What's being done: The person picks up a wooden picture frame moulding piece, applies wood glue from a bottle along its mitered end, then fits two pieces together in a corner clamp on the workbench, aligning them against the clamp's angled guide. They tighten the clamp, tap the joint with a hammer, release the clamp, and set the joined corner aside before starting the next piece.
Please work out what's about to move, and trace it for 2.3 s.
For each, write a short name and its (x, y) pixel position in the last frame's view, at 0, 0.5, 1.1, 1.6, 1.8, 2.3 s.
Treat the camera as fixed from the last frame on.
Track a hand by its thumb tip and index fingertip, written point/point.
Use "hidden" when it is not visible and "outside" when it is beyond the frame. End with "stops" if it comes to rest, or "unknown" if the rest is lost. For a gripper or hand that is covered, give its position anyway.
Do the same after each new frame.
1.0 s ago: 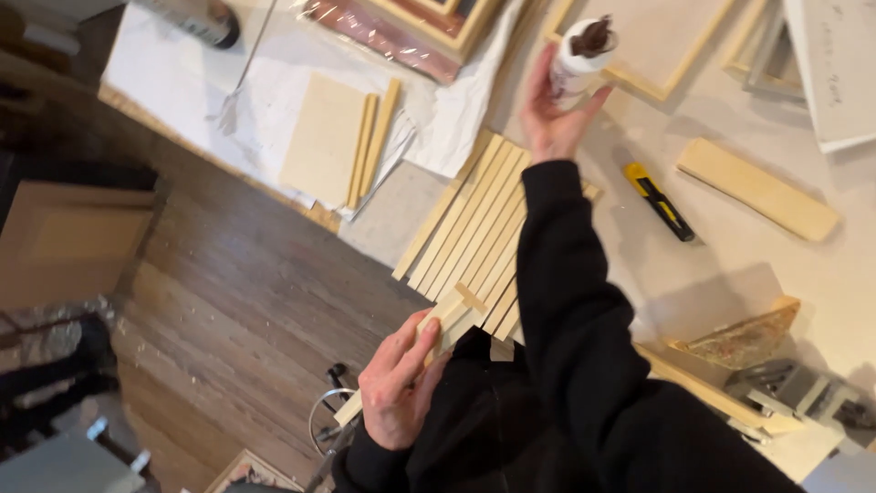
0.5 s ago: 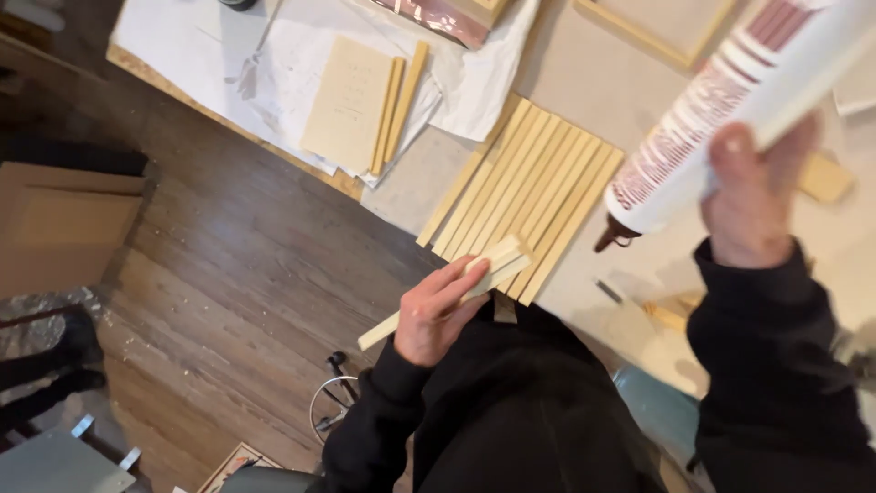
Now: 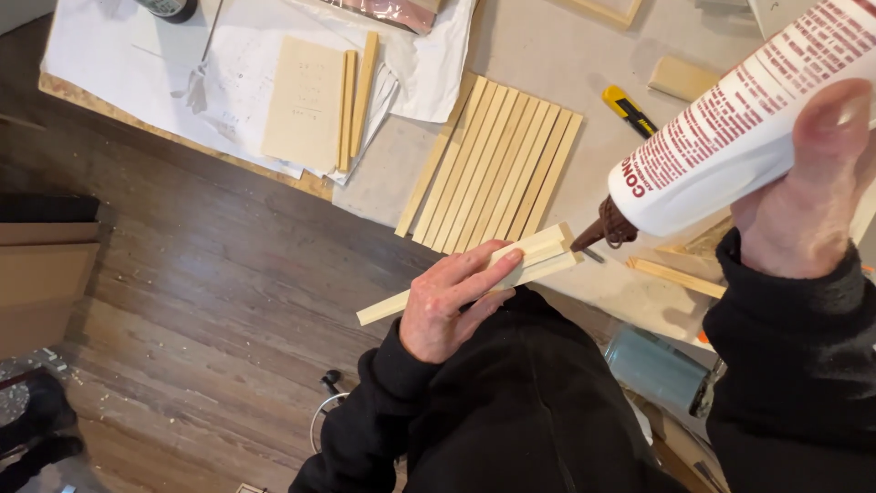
white glue bottle with brown nozzle: (760, 116) (769, 134) stops
left hand: (503, 299)/(515, 249) (506, 296)/(520, 247) (513, 294)/(528, 245) stops
right hand: (827, 142)/(779, 68) (839, 145)/(790, 92) (846, 164)/(789, 86) (846, 155)/(797, 78) (850, 151)/(808, 73) (837, 151)/(808, 81)

